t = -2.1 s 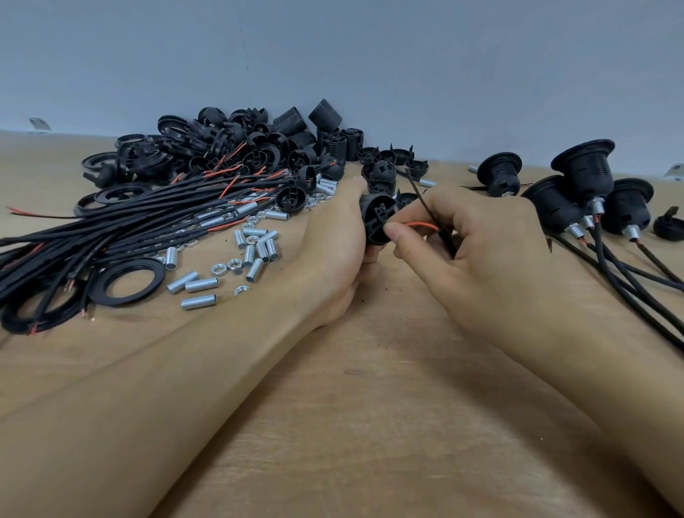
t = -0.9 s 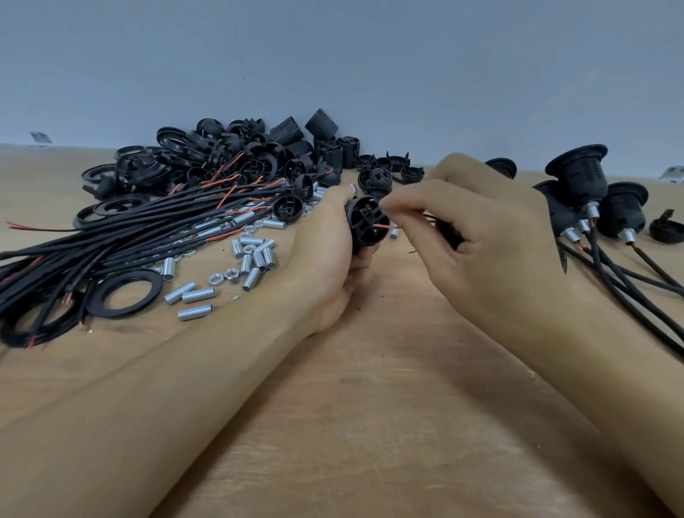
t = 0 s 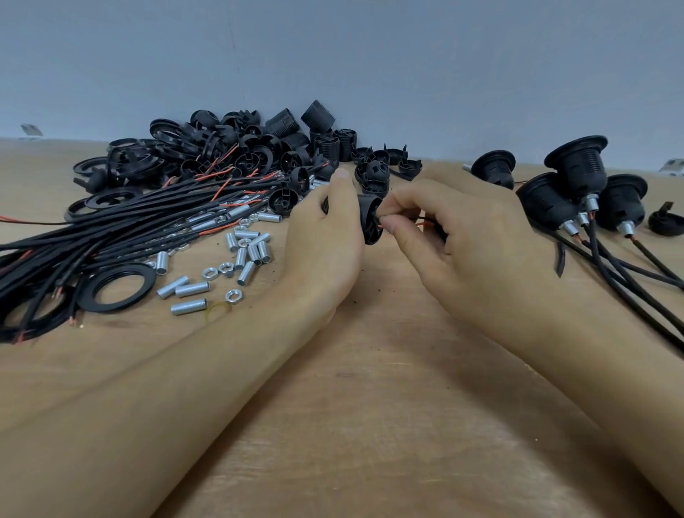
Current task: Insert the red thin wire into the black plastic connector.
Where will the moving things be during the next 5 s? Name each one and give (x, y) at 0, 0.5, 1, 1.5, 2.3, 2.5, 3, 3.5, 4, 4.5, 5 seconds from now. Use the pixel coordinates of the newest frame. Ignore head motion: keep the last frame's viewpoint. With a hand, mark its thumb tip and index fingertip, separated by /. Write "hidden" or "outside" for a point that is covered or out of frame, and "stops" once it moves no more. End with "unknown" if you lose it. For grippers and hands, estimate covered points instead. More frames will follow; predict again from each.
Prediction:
black threaded socket shell: (363, 218) (371, 222) (367, 217) (329, 185) (336, 193) (332, 188) (356, 212) (364, 218) (362, 215) (367, 217) (362, 222)
black cable with red and black wires: (425, 222) (431, 267) (494, 306) (392, 174) (388, 175) (380, 184) (383, 211) (382, 218) (421, 231) (428, 228) (375, 228)
black cap with metal stem: (451, 265) (457, 303) (442, 278) (426, 215) (424, 210) (430, 217) (458, 228) (452, 235) (444, 235) (446, 232) (430, 240)
left hand: (346, 167)/(348, 216) (363, 169)/(359, 226) (354, 167)/(348, 222) (313, 131)/(317, 177) (309, 126)/(321, 179) (304, 124)/(319, 176) (348, 169)/(365, 219) (364, 193)/(372, 220) (347, 179)/(349, 216) (351, 178)/(350, 214) (340, 185)/(339, 220)
right hand: (392, 215)/(388, 220) (451, 142)/(414, 193) (435, 300)/(418, 275) (379, 244)/(382, 191) (384, 231)/(380, 173) (394, 222)/(377, 160) (405, 194)/(390, 195) (400, 199)/(386, 202) (388, 214)/(383, 220) (394, 206)/(389, 212) (381, 212)/(374, 216)

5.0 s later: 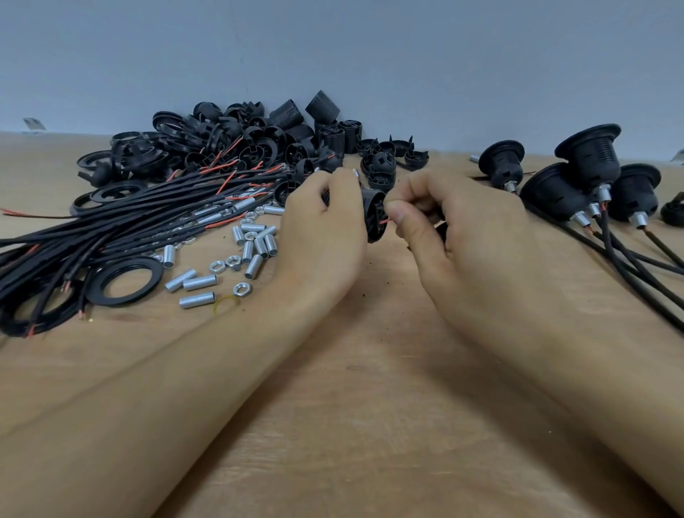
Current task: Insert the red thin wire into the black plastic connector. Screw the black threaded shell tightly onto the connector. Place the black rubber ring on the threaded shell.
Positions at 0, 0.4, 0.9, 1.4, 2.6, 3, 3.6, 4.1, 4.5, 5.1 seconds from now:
black threaded socket shell: (371, 214) (370, 220) (373, 210) (391, 221) (402, 229) (377, 236) (391, 251) (382, 240) stops
black cable with red and black wires: (385, 220) (430, 261) (492, 317) (527, 332) (540, 326) (538, 333) (544, 346) (539, 331) (540, 327) (551, 330)
black cap with metal stem: (440, 232) (425, 237) (421, 228) (416, 246) (426, 233) (417, 239) (419, 253) (417, 240) stops
left hand: (348, 176)/(348, 212) (336, 180)/(341, 217) (350, 156)/(350, 202) (378, 163)/(374, 210) (395, 171)/(383, 211) (350, 139)/(387, 221) (390, 152)/(396, 209) (289, 150)/(276, 159) (263, 146)/(255, 161) (283, 128)/(265, 126)
right hand: (390, 203)/(384, 207) (386, 214)/(380, 220) (389, 246)/(386, 212) (411, 223)/(379, 244) (421, 216)/(395, 254) (421, 225)/(393, 268) (404, 251)/(387, 283) (398, 238)/(379, 253) (396, 243)/(383, 256) (399, 242)/(385, 256)

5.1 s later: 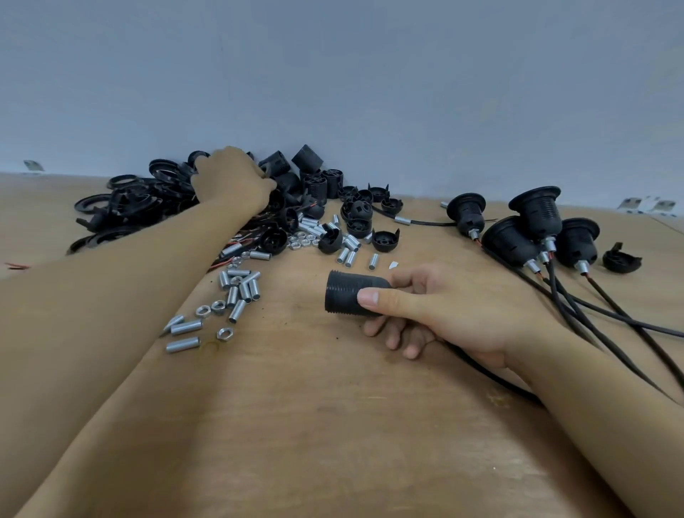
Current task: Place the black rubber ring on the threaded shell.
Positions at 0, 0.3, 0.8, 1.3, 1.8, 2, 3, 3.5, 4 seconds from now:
black threaded socket shell: (348, 293) (377, 237) (365, 268) (361, 285) (368, 281) (369, 278) (370, 277) (378, 259) (369, 251)
black cable with red and black wires: (492, 376) (489, 365) (514, 387) (521, 395) (527, 395) (527, 391) (508, 385) (508, 379) (505, 385)
black cap with metal stem: (379, 293) (405, 247) (396, 272) (396, 285) (402, 285) (403, 283) (402, 276) (410, 263) (403, 259)
black ring: hidden (347, 214) (347, 258) (334, 285) (341, 273) (340, 273) (338, 325) (328, 324) (339, 231)
left hand: (271, 180)/(254, 177) (353, 232)/(347, 232) (343, 274)/(352, 226) (330, 249)/(365, 294) (341, 285)/(357, 238) (339, 275)/(356, 237) (349, 294)/(364, 250) (354, 342)/(361, 305) (320, 228)/(332, 249)
right hand: (363, 298)/(356, 305) (391, 247)/(378, 242) (374, 295)/(376, 246) (376, 311)/(368, 253) (383, 303)/(371, 263) (380, 300)/(373, 253) (381, 270)/(381, 274) (388, 254)/(387, 261) (384, 258)/(379, 247)

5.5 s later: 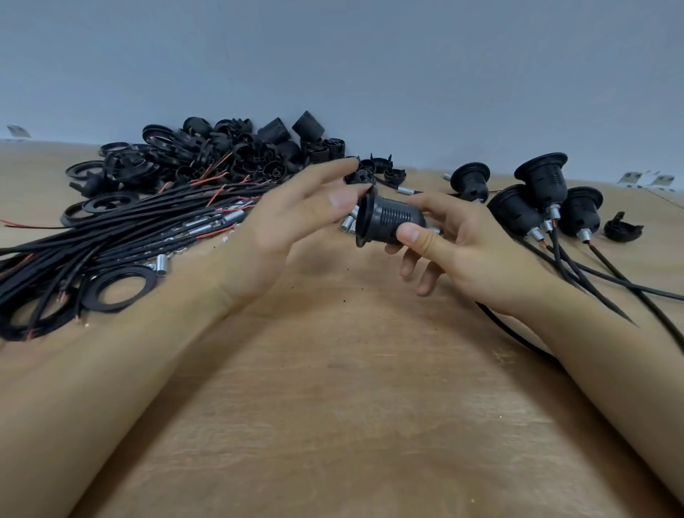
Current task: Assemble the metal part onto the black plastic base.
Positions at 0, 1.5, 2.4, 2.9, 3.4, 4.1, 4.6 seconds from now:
black threaded socket shell: (389, 220) (472, 200) stops
black cable with red and black wires: (513, 334) (502, 248) stops
black cap with metal stem: (415, 223) (484, 215) stops
black ring: (367, 216) (468, 191) stops
small metal nut: hidden hidden hidden (359, 193) (364, 202) (369, 203) (376, 195)
black domed plastic base cap: hidden (307, 212) (325, 225) stops
left hand: (344, 194)/(363, 173) (313, 225)/(308, 195) (313, 188)/(316, 174) (348, 196)/(349, 184) (352, 204)/(362, 194) (332, 208)/(355, 170) (333, 151)/(365, 161)
right hand: (398, 230)/(385, 213) (397, 239)/(376, 224) (390, 196)/(389, 195) (376, 210)/(377, 200) (381, 207)/(381, 194) (386, 195)/(385, 214) (395, 184)/(393, 210)

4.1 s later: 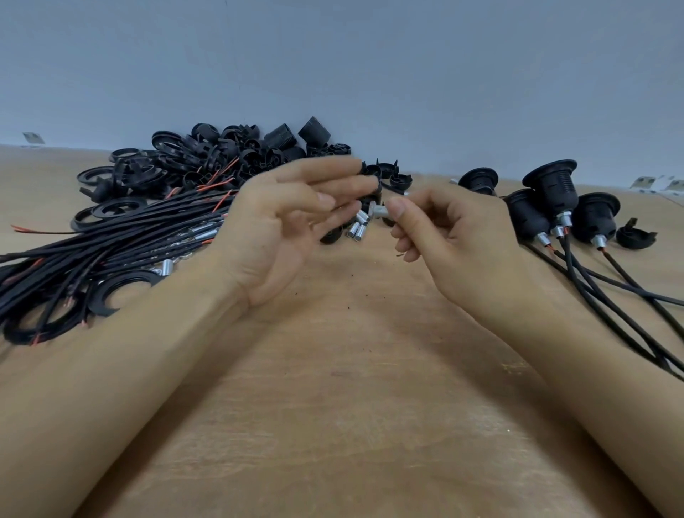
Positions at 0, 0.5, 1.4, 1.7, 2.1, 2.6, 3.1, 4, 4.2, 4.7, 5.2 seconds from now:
threaded metal tube: (381, 210) (388, 203) (400, 204) (403, 206) (387, 209) (389, 213) (383, 219) (396, 223) stops
small metal nut: (373, 209) (381, 202) (400, 204) (404, 206) (388, 209) (388, 213) (383, 219) (392, 223) stops
black domed plastic base cap: (331, 234) (331, 234) (331, 234) (326, 230) (367, 196) (370, 213) (364, 219) (374, 223) stops
left hand: (336, 215)/(359, 176) (337, 158)/(369, 168) (340, 190)/(341, 181) (329, 239)/(338, 230) (355, 213)/(355, 204) (359, 220)/(369, 191) (349, 208)/(370, 214) (367, 231)/(376, 203) (368, 231)/(377, 206) (369, 236)/(379, 210) (375, 234)/(381, 210)
right hand: (391, 202)/(390, 220) (400, 190)/(397, 217) (412, 185)/(408, 215) (413, 197)/(405, 211) (397, 209)/(396, 204) (397, 214)/(395, 205) (393, 216)/(388, 210) (399, 197)/(402, 259) (391, 205)/(393, 244) (393, 206)/(398, 235) (399, 198)/(394, 247)

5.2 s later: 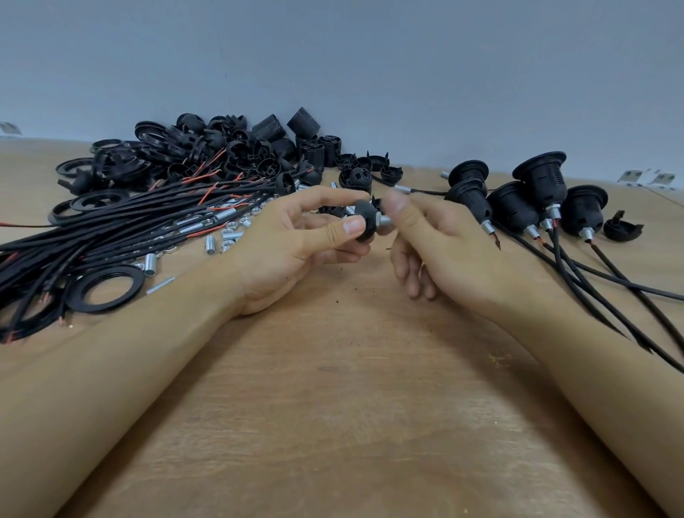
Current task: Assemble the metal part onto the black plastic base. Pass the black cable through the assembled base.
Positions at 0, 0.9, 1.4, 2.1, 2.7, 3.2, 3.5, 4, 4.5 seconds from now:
threaded metal tube: (385, 220) (336, 179) (352, 206) (373, 239) (371, 248) (401, 216) hidden hidden hidden
small metal nut: (379, 219) (332, 180) (349, 207) (370, 239) (367, 248) hidden hidden hidden hidden
black domed plastic base cap: (363, 220) (318, 187) (360, 243) (354, 239) (352, 249) (383, 209) (409, 188) (419, 175) (417, 176)
black cable with red wire tips: hidden hidden hidden hidden (169, 199) (219, 133) (250, 134) (292, 154) (293, 156)
left hand: (364, 226)/(370, 202) (335, 202)/(313, 168) (370, 265)/(364, 226) (254, 168)/(251, 172) (166, 207)/(167, 190) (208, 136)/(203, 130) (228, 138)/(233, 132) (267, 150)/(274, 147) (269, 152)/(273, 154)
right hand: (387, 190)/(383, 240) (417, 176)/(407, 220) (374, 215)/(370, 237) (379, 239)/(370, 237) (374, 246)/(368, 246) (404, 216)/(399, 215) (425, 202)/(421, 202) (430, 195)/(427, 187) (429, 195)/(430, 189)

